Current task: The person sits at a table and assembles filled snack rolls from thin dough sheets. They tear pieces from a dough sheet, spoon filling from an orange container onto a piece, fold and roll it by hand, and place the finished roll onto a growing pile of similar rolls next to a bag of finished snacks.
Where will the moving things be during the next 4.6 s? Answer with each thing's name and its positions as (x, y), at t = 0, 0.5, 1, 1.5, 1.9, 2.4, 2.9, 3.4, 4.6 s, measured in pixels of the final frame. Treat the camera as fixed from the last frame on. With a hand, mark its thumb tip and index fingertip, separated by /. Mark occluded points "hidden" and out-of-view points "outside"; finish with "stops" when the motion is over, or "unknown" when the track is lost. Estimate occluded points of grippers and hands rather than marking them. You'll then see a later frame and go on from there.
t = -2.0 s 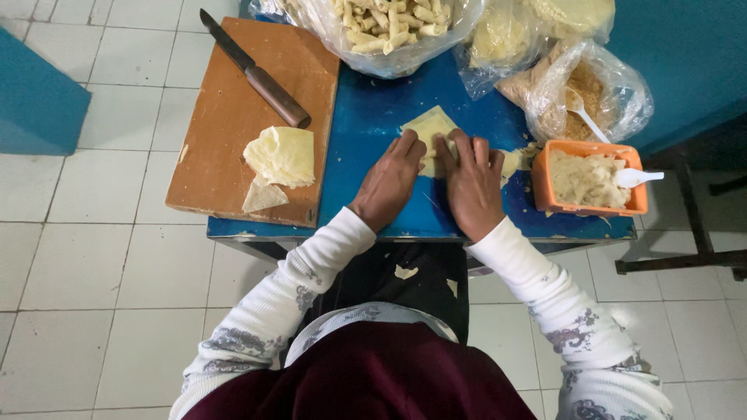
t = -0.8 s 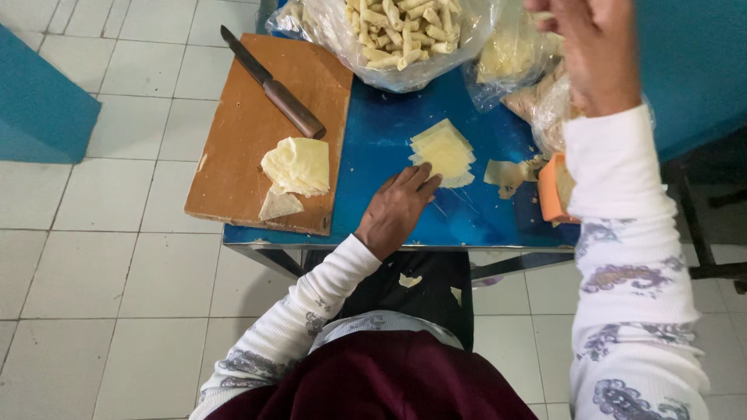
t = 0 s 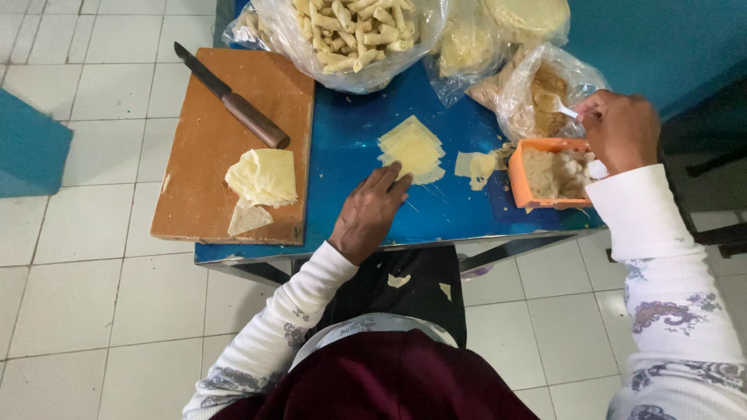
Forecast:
white plastic spoon with brown filling: (561, 108) (563, 118) (453, 146) (436, 168) (433, 172) (557, 97) (550, 107) stops
left hand: (402, 198)/(408, 174) (401, 196)/(405, 175) (395, 176)/(380, 160) (394, 175)/(382, 161) (392, 167)/(389, 164) (398, 166)/(397, 162) (403, 170)/(397, 159) (403, 167)/(402, 156) (405, 158)/(408, 156)
right hand: (575, 104)/(571, 108) (579, 118)/(576, 114) (479, 149)/(476, 143) (455, 173)/(455, 169) (455, 177)/(452, 171) (579, 103)/(579, 111) (442, 172)/(447, 167) (441, 165)/(441, 150) (426, 164)/(423, 158)

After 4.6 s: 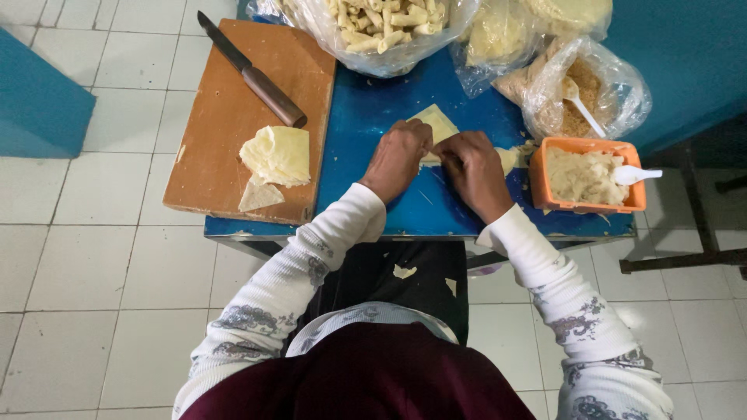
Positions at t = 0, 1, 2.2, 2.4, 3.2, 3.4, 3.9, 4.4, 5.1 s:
white plastic spoon with brown filling: (580, 106) (580, 106) (580, 106) (580, 106) (596, 105) (589, 125) (601, 117) (437, 181) (496, 161)
small stack of square dough sheets: (433, 128) (433, 128) (433, 128) (433, 128) (458, 146) (426, 169) (413, 171) stops
thin dough wrapper for a roll: hidden hidden (438, 139) (438, 139) (457, 148) (424, 171) (413, 179) stops
left hand: (421, 148)/(425, 146) (412, 141)/(419, 135) (422, 129)/(402, 107) (407, 129)/(405, 107) (452, 116)/(445, 102) (408, 152)/(400, 144) (399, 168)/(387, 154) (388, 197)/(380, 167) (384, 190)/(388, 175)
right hand: (443, 156)/(440, 150) (447, 169)/(438, 147) outside outside (614, 103)/(611, 106) (614, 116)/(609, 123) (625, 117)/(621, 115) (466, 182)/(465, 177) (526, 179)/(529, 180)

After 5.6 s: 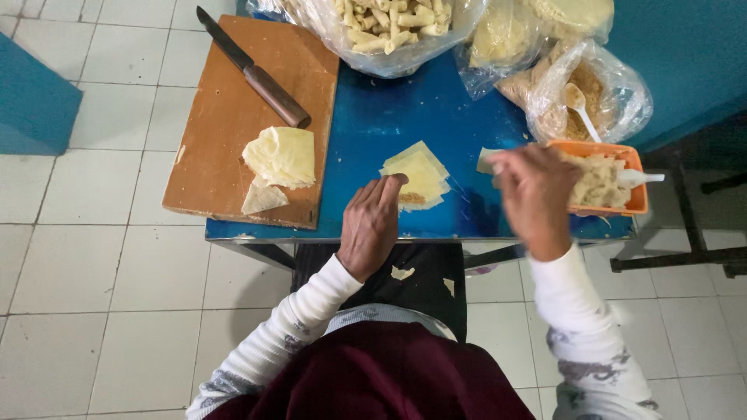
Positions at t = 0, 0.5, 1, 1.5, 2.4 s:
left hand: (390, 197)/(401, 181) (393, 191)/(398, 177) (408, 205)/(407, 180) (404, 196)/(408, 194) (397, 180)/(404, 157)
right hand: (500, 167)/(495, 167) (441, 201)/(446, 196) (430, 208)/(427, 200) (427, 191)/(429, 188) (422, 197)/(420, 190)

